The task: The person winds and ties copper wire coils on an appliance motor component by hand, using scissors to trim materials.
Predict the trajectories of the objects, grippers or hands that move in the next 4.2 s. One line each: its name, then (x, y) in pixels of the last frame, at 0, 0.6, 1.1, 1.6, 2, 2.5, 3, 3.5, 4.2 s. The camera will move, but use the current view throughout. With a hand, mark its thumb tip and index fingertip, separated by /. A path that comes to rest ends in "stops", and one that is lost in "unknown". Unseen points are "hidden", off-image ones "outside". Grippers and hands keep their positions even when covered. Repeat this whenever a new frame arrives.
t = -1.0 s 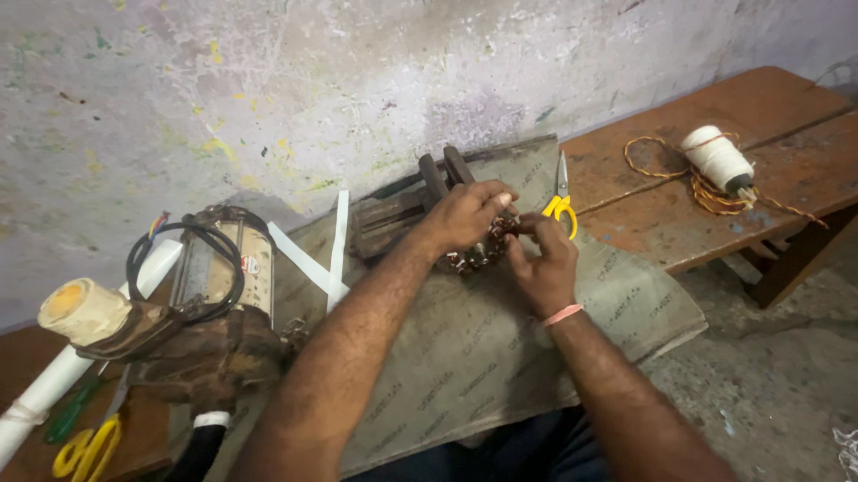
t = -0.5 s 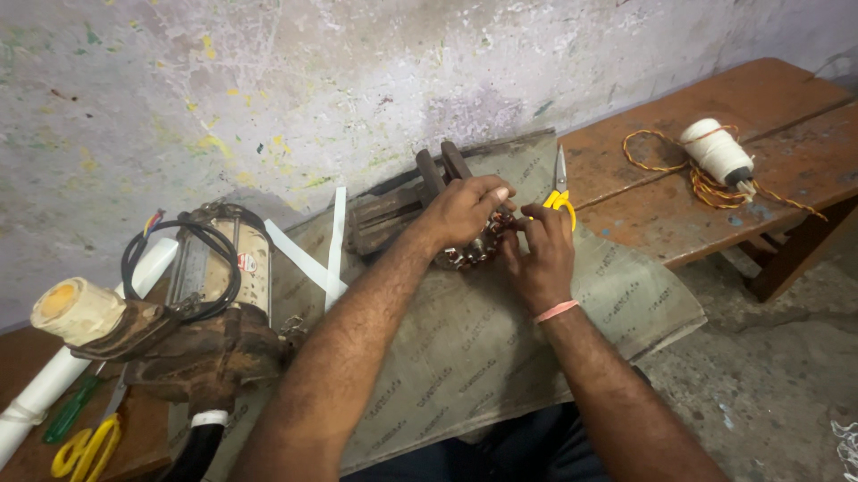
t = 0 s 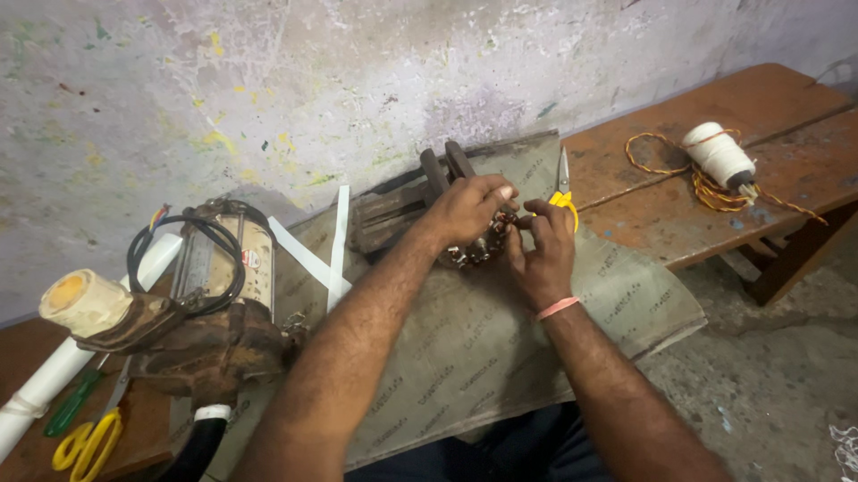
left hand: (507, 190)/(510, 194) (505, 192)/(507, 189) (506, 192)/(508, 195) (505, 191)/(511, 190) (503, 194)/(506, 197) (490, 194)/(501, 172) (489, 191)/(501, 186) stops

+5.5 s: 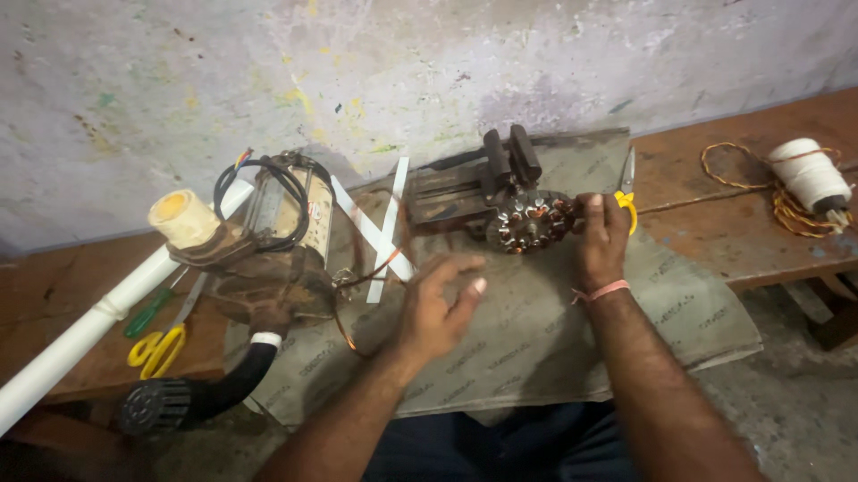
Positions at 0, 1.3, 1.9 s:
copper wire coil: (374, 278) (387, 279) (502, 264)
left hand: (477, 283)/(478, 260) (338, 214)/(334, 204) (442, 208)/(455, 193)
right hand: (594, 196)/(576, 203) (591, 201)/(574, 206) (633, 207)/(602, 208)

